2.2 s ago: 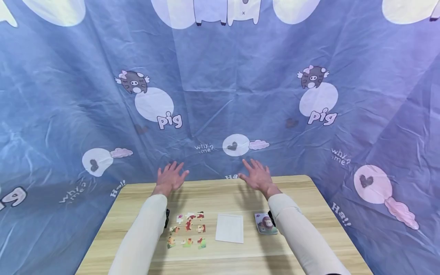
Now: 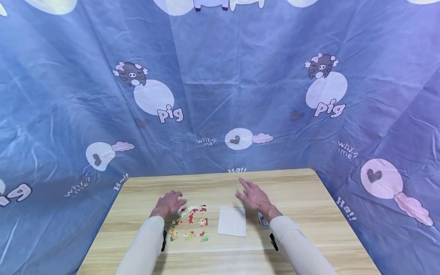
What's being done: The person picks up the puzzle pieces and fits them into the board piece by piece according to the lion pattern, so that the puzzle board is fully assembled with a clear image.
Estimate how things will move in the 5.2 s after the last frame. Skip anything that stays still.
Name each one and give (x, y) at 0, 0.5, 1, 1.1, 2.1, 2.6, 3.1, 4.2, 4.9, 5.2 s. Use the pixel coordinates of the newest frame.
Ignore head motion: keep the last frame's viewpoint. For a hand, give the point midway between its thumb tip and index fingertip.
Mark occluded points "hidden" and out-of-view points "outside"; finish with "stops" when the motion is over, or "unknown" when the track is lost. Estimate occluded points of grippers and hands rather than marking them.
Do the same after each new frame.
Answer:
white puzzle piece with pink mark: (183, 212) (183, 212) (183, 212) (183, 212) (183, 212) (183, 212) (181, 208) (183, 203) (198, 206) (203, 207)
left hand: (186, 200) (186, 208) (185, 212) (185, 212) (185, 214) (184, 213) (183, 212) (185, 205) (200, 207) (206, 208)
right hand: (242, 187) (242, 195) (242, 202) (242, 203) (243, 215) (243, 220) (244, 223) stops

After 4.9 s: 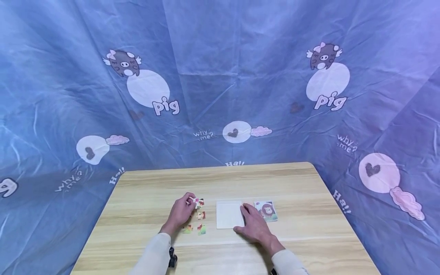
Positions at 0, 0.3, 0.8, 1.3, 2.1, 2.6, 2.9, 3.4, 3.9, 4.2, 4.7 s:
white puzzle piece with pink mark: (196, 202) (201, 202) (207, 204) (213, 203) (221, 206) (222, 206) (222, 206) (220, 203) stops
left hand: (198, 203) (204, 203) (210, 204) (216, 205) (223, 208) stops

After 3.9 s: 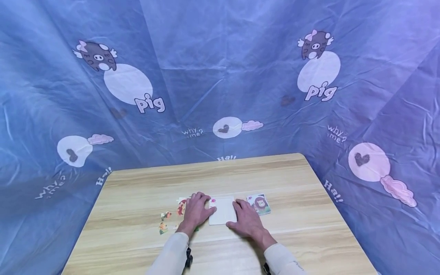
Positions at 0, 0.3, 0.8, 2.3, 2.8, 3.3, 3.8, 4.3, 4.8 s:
left hand: (217, 205) (216, 205) (217, 205) (213, 203) (208, 199) (200, 199) (192, 199) (186, 201) (184, 204)

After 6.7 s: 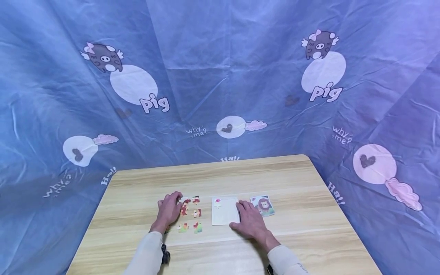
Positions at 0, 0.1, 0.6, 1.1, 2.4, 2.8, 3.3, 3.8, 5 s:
white puzzle piece with red-brown mane: (185, 200) (185, 199) (186, 197) (193, 199) (211, 198) (215, 200) (219, 200) (223, 200) (224, 199)
left hand: (185, 202) (185, 202) (185, 199) (192, 200) (211, 199) (216, 201) (220, 202) (223, 202) (225, 202)

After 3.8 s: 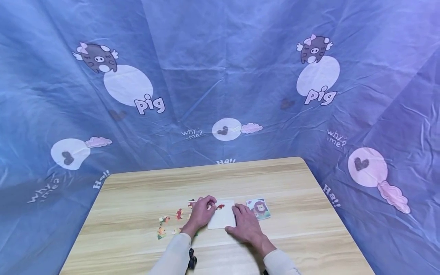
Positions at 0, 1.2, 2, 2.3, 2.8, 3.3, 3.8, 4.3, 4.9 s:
left hand: (220, 207) (222, 207) (223, 206) (223, 207) (219, 206) (213, 205) (205, 202) (198, 202) (194, 204)

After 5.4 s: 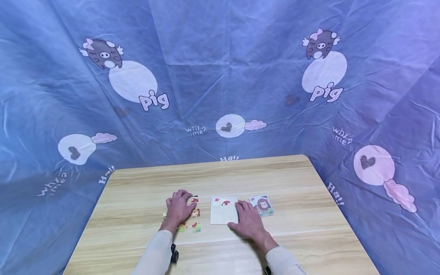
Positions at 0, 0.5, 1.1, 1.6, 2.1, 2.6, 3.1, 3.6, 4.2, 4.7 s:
puzzle piece with dark green corner: (195, 199) (195, 199) (194, 199) (194, 199) (196, 198) (201, 200) (208, 203) (213, 202) (218, 201) (223, 201)
left hand: (197, 200) (197, 201) (197, 201) (198, 201) (198, 198) (203, 200) (210, 203) (215, 202) (220, 201) (224, 201)

